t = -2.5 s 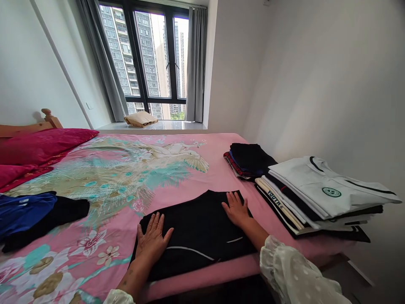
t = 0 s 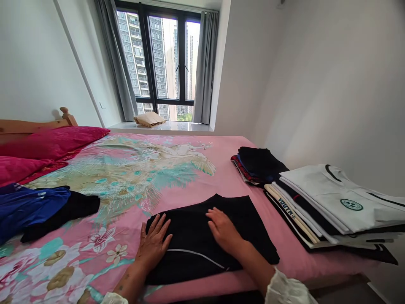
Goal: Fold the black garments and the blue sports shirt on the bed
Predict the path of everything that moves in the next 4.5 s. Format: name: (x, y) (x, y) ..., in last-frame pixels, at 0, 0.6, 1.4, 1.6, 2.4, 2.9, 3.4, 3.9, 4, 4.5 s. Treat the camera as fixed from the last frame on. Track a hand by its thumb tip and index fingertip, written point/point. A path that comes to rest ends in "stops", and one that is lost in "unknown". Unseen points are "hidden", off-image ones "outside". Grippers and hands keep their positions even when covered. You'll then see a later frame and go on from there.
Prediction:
black trousers with gray stripe: (204, 238) (204, 238) (204, 238) (204, 238) (216, 235) (201, 235) (181, 236) stops
left hand: (169, 234)/(171, 220) (171, 234)/(171, 219) (171, 232)/(171, 217) (171, 231)/(171, 216) (215, 227)/(212, 215) (205, 238)/(203, 223) unknown
right hand: (213, 222)/(208, 215) (222, 200)/(224, 192) (266, 227)/(270, 220) (271, 237)/(274, 243) (268, 234)/(260, 233) (242, 216)/(236, 208) (179, 270)/(174, 242) (165, 290)/(160, 270) (165, 293)/(160, 273) outside/(161, 274)

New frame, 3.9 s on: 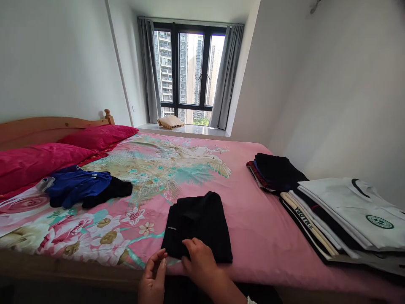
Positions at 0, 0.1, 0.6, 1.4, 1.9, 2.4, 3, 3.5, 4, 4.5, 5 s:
black trousers with gray stripe: (199, 225) (200, 224) (198, 223) (203, 226) (203, 226) (201, 227) (212, 238) (274, 227) (243, 233) (227, 234) (227, 234)
left hand: (165, 256)/(163, 250) (170, 249)/(169, 242) (176, 196)/(178, 190) (198, 217)/(206, 207) (191, 234)/(190, 215) (183, 234)/(185, 217) (224, 223)/(235, 229) (252, 177)/(256, 180) (212, 201)/(217, 206) (208, 234)/(214, 225) (221, 257)/(212, 226)
right hand: (186, 259)/(182, 244) (186, 262)/(181, 246) (185, 276)/(182, 247) (211, 254)/(203, 249) (229, 246)/(232, 237) (220, 240)/(218, 241) (223, 266)/(221, 251) (297, 246)/(292, 233) (231, 272)/(224, 255) (228, 236)/(220, 232) (227, 216)/(229, 205)

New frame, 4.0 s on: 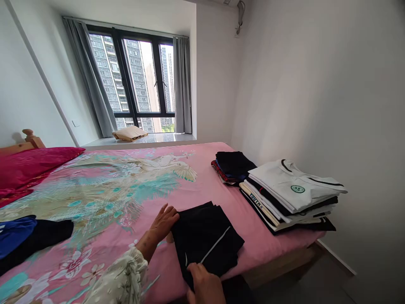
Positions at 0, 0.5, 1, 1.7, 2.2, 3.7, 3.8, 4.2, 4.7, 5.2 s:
black trousers with gray stripe: (206, 239) (191, 246) stops
left hand: (173, 216)/(180, 219) (172, 254)/(179, 241) (186, 275)/(177, 243) (173, 232)/(168, 218) (190, 278)/(177, 239) outside outside (178, 266)/(175, 247) (178, 252)/(177, 236) (175, 228)/(167, 216)
right hand: (196, 288)/(188, 272) (184, 251)/(177, 249) (192, 226)/(195, 213) (198, 236)/(202, 217) (186, 251)/(184, 231) (205, 239)/(204, 226) (206, 238)/(204, 226) (178, 261)/(173, 246) (197, 239)/(192, 226) (203, 236)/(203, 221)

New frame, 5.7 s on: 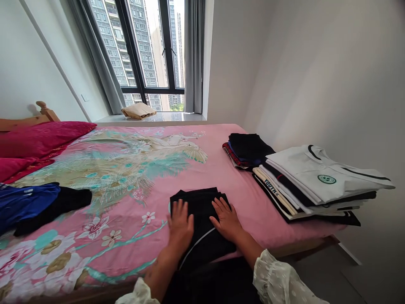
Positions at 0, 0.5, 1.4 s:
left hand: (190, 214)/(187, 202) (196, 224)/(189, 206) (183, 261)/(179, 261)
right hand: (212, 217)/(212, 202) (216, 215)/(216, 199) (230, 217)/(229, 206)

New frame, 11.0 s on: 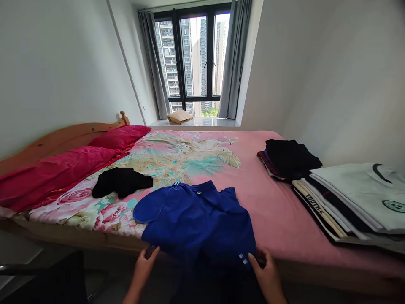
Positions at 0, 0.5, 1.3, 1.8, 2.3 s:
blue sports shirt: (197, 224) (212, 237) outside outside outside
left hand: (158, 246)/(154, 244) (173, 250)/(168, 262) (219, 272)/(218, 258) (218, 279)/(219, 284) unknown
right hand: (251, 254)/(256, 249) (293, 272)/(286, 266) outside outside outside

